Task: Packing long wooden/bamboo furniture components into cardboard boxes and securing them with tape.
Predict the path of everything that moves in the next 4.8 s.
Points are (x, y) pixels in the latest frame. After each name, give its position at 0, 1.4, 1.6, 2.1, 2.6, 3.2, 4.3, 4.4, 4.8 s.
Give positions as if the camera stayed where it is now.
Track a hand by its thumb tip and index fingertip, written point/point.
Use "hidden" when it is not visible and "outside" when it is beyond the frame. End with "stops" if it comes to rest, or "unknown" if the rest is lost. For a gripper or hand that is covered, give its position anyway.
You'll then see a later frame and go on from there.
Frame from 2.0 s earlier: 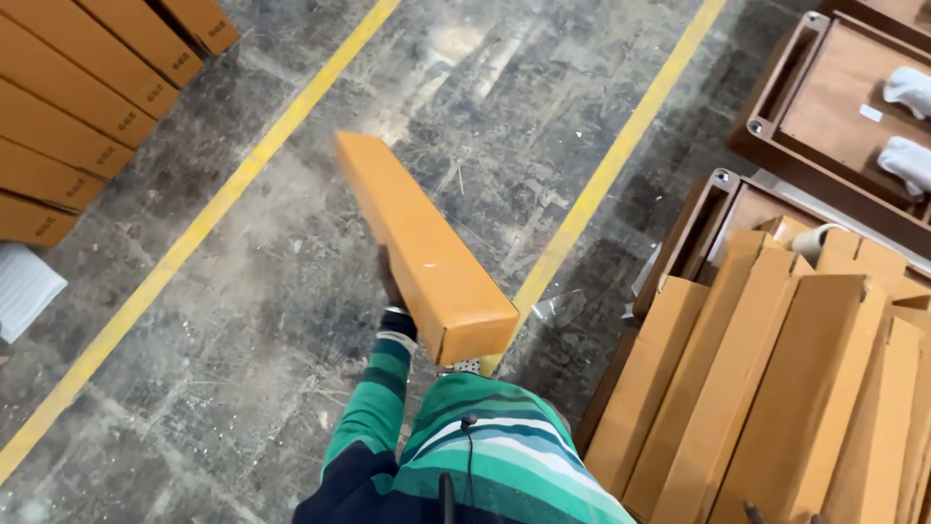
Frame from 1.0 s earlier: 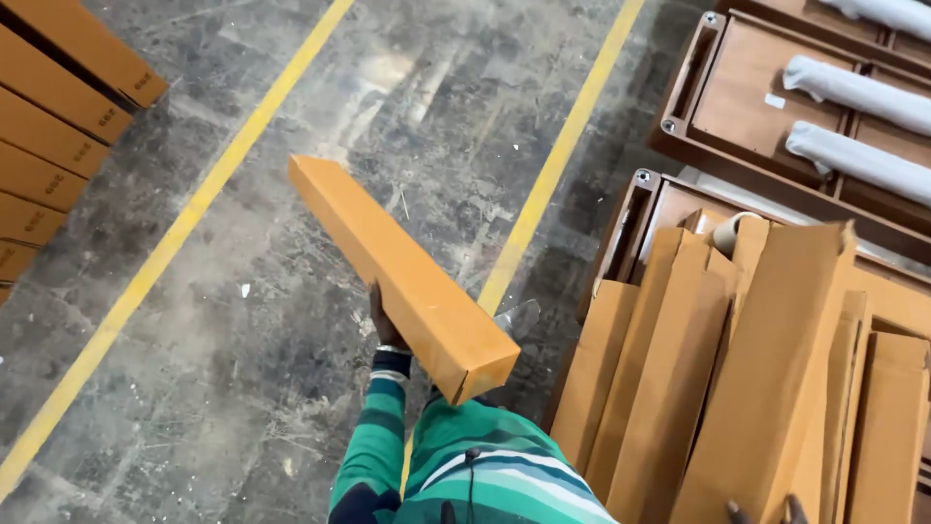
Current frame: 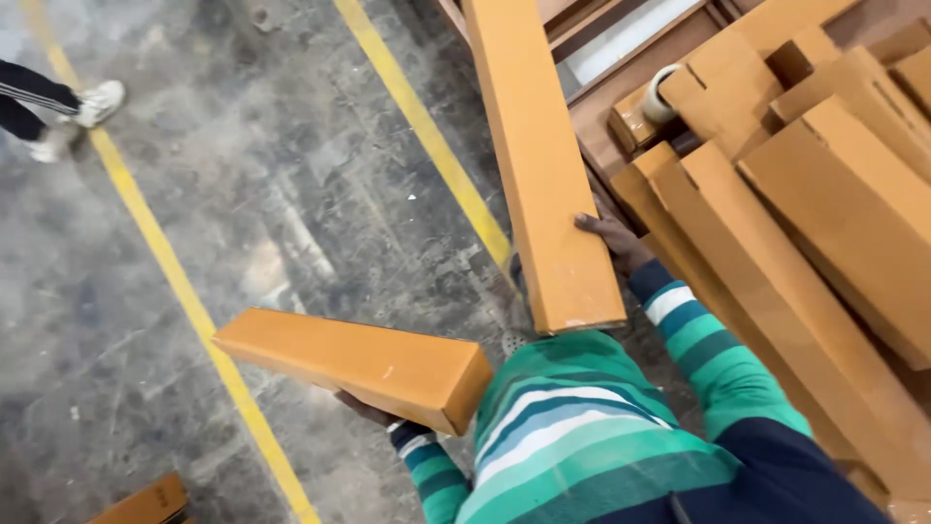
long brown cardboard box: (356, 364) outside stops
long brown cardboard box: (538, 160) outside outside outside stops
long brown cardboard box: hidden hidden hidden hidden hidden hidden (802, 341) (795, 340) (751, 274)
left hand: (336, 391)/(346, 354) outside outside (320, 45)/(318, 63) (121, 14)/(130, 18) outside (819, 167)/(879, 144) (813, 156)/(865, 144) (616, 39)/outside
right hand: (573, 217)/(564, 198) outside outside outside (447, 52)/(461, 57) (462, 94)/(472, 94) (726, 225)/(705, 267) (726, 231)/(708, 275) (692, 221)/(697, 269)

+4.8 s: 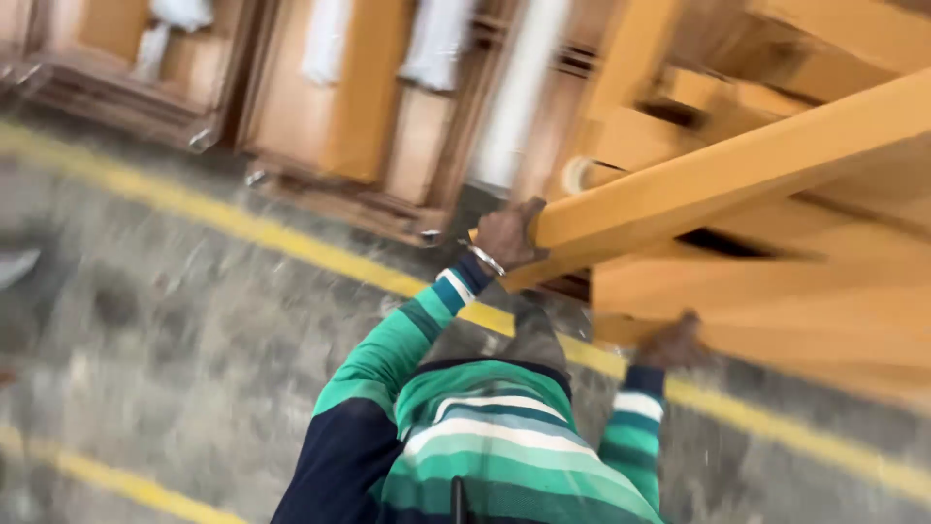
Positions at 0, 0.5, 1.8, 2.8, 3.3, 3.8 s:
long brown cardboard box: (727, 175) (229, 166) outside outside stops
long brown cardboard box: (764, 313) (356, 127) outside outside stops
left hand: (548, 251)/(544, 202) (209, 271)/(184, 259) outside (193, 160)/(198, 158) (303, 207)/(308, 203) (564, 194)/(563, 186)
right hand: (692, 310)/(720, 339) (340, 225)/(361, 168) (88, 23)/outside (249, 313)/(262, 316) (346, 324)/(355, 323) (545, 350)/(546, 339)

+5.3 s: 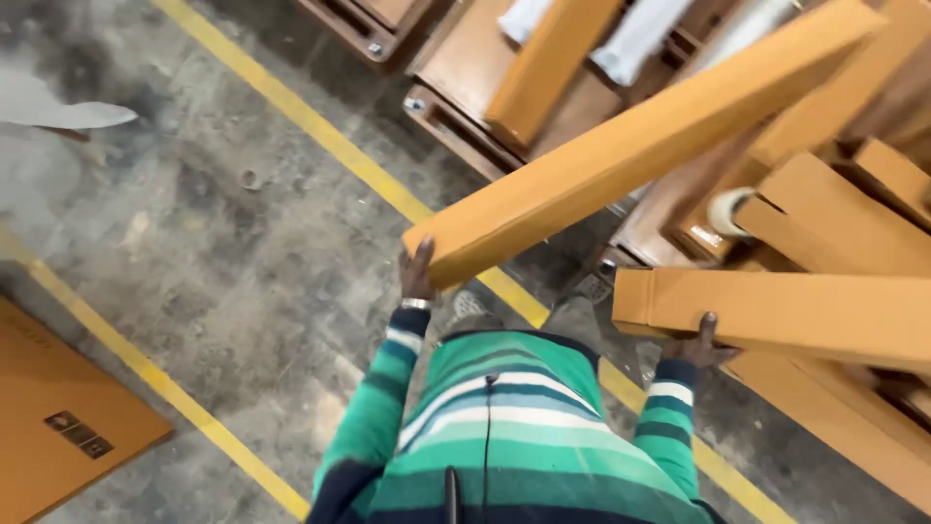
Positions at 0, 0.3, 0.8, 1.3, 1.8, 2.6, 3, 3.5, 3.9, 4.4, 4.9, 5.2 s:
long brown cardboard box: (640, 143) (354, 137) outside outside outside outside outside outside hidden hidden hidden hidden
long brown cardboard box: (778, 313) (658, 145) outside outside outside outside outside outside outside hidden hidden hidden
left hand: (428, 246)/(432, 239) (282, 278)/(288, 272) (127, 189)/(142, 191) (7, 84)/(38, 98) outside outside outside outside outside (325, 102)/(333, 106) (413, 290)/(421, 287) (453, 305)/(445, 306)
right hand: (709, 315)/(748, 331) (592, 210)/(625, 205) (379, 32)/(400, 20) outside outside outside outside (153, 32)/(173, 45) (123, 157)/(140, 179) outside/(2, 281) outside (41, 499)/(34, 508)

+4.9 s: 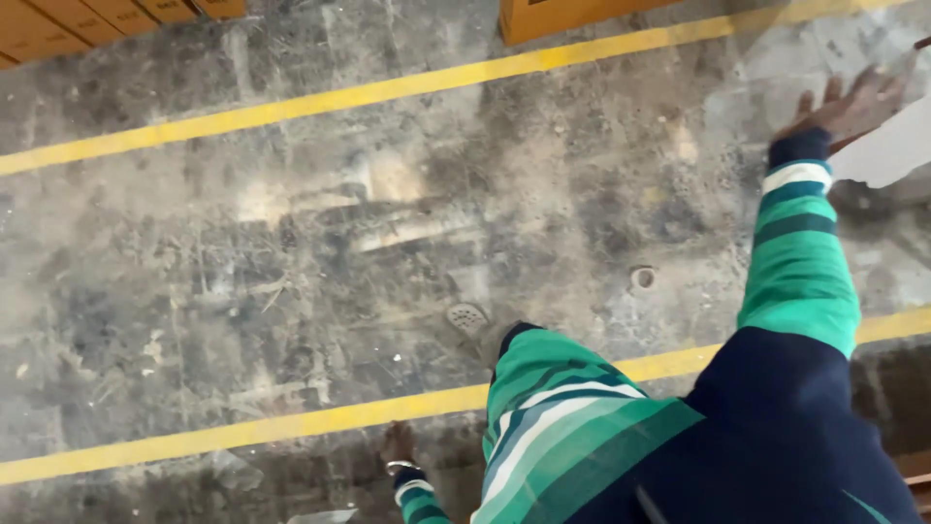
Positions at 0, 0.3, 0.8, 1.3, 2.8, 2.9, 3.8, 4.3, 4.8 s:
long brown cardboard box: hidden hidden outside outside outside outside (275, 431) (314, 348) (551, 313)
long brown cardboard box: hidden hidden hidden outside outside outside outside (395, 517) outside
left hand: (377, 418)/(380, 416) (342, 434)/(352, 418) (204, 487)/(217, 477) outside outside outside (209, 415)/(224, 395) (268, 357)/(274, 344) (488, 323)/(495, 308)
right hand: (872, 68)/(888, 63) (404, 51)/(409, 24) (18, 402)/(8, 398) outside outside outside outside outside outside

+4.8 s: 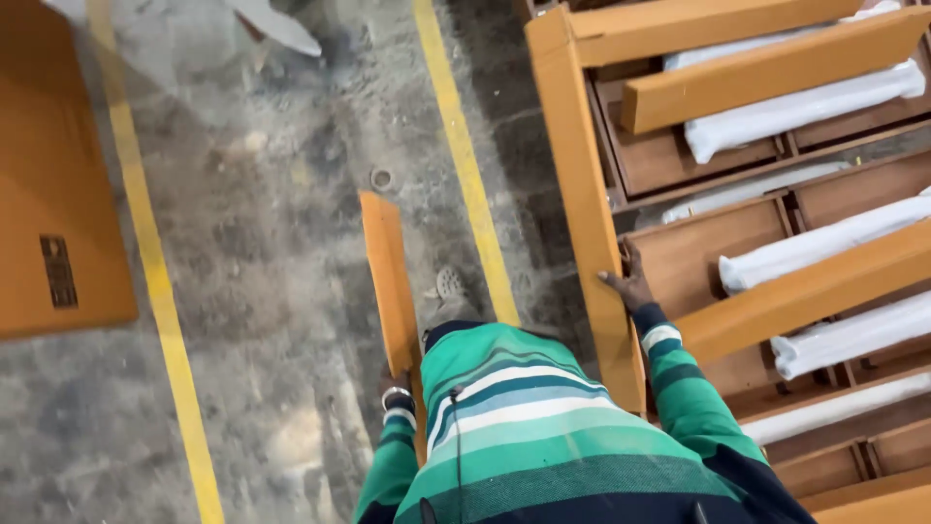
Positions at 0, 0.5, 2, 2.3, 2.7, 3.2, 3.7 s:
long brown cardboard box: (393, 298) outside outside outside outside hidden hidden
long brown cardboard box: (585, 211) outside outside outside outside outside hidden
left hand: (408, 360)/(395, 352) (387, 63)/(373, 64) outside outside outside outside (521, 109)/(519, 109)
right hand: (601, 273)/(624, 235) outside outside outside outside (422, 117)/(424, 125) (436, 178)/(440, 186)

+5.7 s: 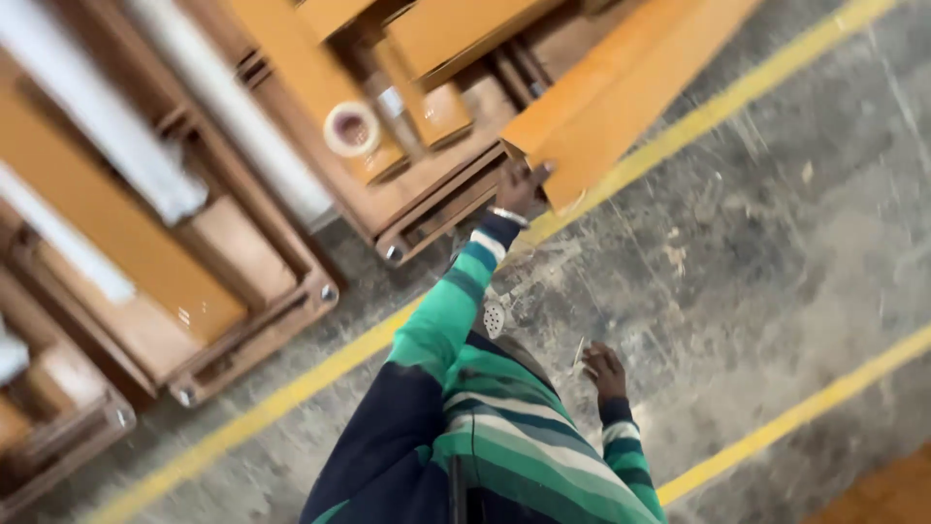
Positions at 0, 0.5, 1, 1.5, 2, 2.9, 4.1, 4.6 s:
long brown cardboard box: (633, 95) (505, 304) (10, 518) outside outside outside hidden hidden
left hand: (540, 168)/(539, 160) (372, 439)/(382, 420) outside outside outside outside outside outside
right hand: (595, 351)/(593, 341) (522, 337)/(500, 311) (159, 505)/(118, 498) outside outside outside outside outside

